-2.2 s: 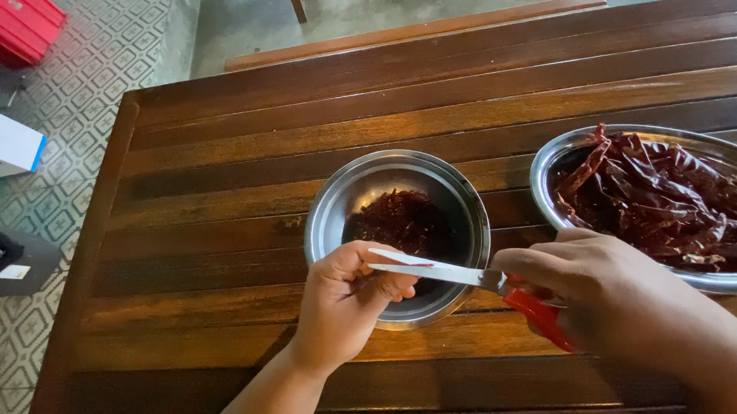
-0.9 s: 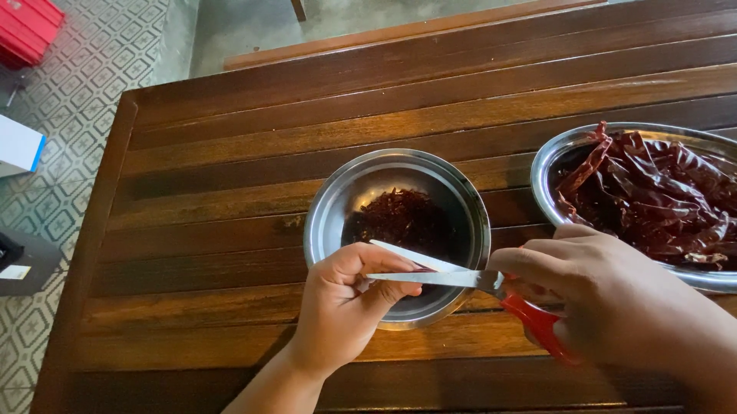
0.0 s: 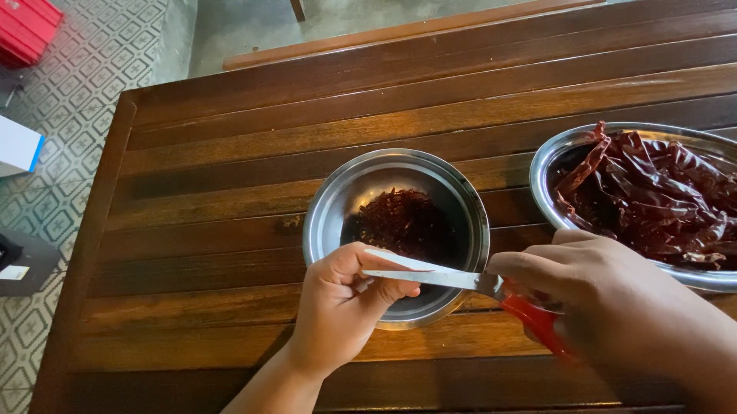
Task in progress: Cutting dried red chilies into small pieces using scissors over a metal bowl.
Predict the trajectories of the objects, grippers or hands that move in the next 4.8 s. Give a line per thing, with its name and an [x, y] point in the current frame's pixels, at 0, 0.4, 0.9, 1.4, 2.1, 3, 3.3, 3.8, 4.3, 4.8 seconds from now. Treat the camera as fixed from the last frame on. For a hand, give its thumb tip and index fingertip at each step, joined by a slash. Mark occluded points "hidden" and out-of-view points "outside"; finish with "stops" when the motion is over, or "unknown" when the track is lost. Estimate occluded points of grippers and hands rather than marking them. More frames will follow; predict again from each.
right hand: [566, 296]/[489, 271] [542, 290]/[486, 276] [527, 308]/[487, 278] [544, 304]/[488, 275] [566, 295]/[494, 279] [521, 302]/[491, 281] [532, 314]/[489, 281] [529, 306]/[488, 280] [534, 291]/[487, 277] [512, 295]/[488, 285]

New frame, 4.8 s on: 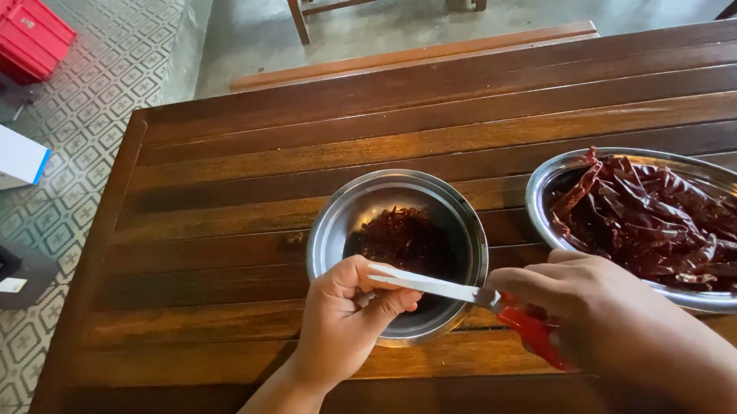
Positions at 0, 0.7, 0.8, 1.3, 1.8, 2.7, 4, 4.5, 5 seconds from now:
right hand: [510, 309]/[487, 298] [520, 324]/[488, 291] [526, 330]/[484, 289] [551, 318]/[488, 291] [545, 310]/[483, 285] [534, 304]/[482, 283] [546, 324]/[484, 289] [515, 323]/[484, 289] [520, 323]/[483, 289]

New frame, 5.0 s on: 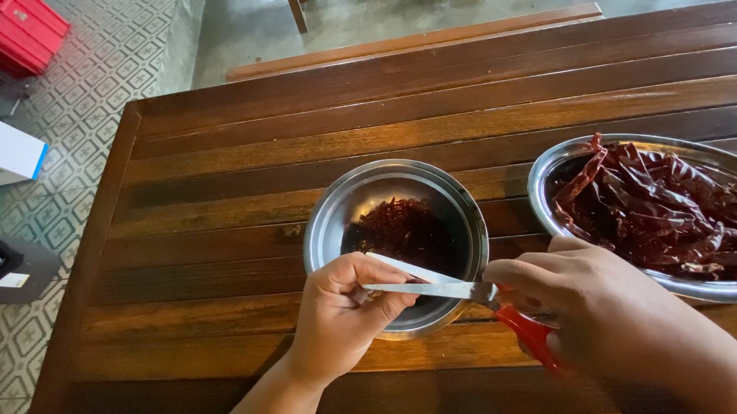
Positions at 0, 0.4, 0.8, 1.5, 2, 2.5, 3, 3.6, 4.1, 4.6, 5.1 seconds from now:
right hand: [520, 317]/[483, 282] [547, 297]/[484, 285] [507, 302]/[479, 283] [530, 314]/[482, 282] [558, 302]/[488, 284] [533, 316]/[489, 291] [559, 309]/[482, 285] [512, 305]/[484, 286] [515, 300]/[482, 284] [540, 317]/[483, 285] [558, 304]/[482, 287]

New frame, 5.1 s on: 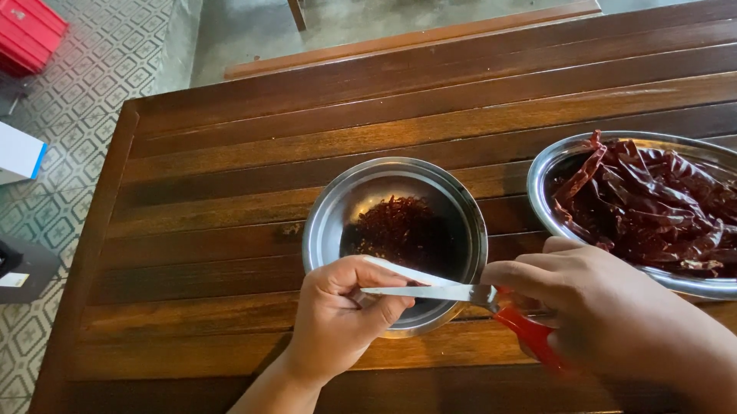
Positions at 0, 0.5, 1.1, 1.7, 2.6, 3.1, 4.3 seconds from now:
right hand: [557, 302]/[481, 285] [511, 303]/[476, 276] [524, 316]/[480, 279] [528, 315]/[484, 284] [542, 312]/[483, 285] [506, 308]/[480, 284] [524, 317]/[477, 285]

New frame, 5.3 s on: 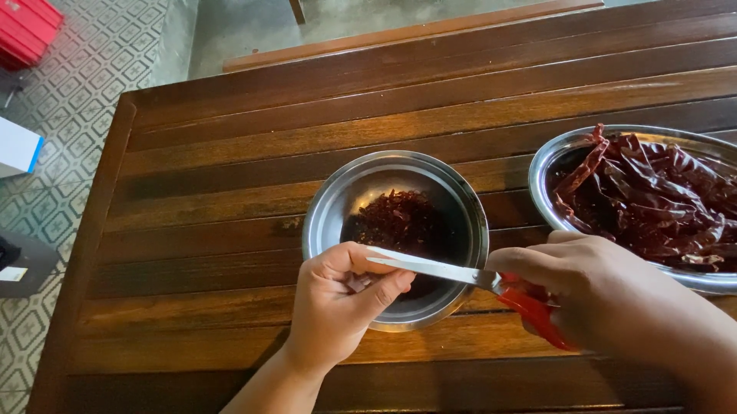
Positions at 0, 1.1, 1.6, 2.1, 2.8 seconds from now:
right hand: [512, 291]/[485, 271] [527, 305]/[481, 274] [533, 302]/[483, 282] [519, 292]/[484, 273] [550, 311]/[481, 276]

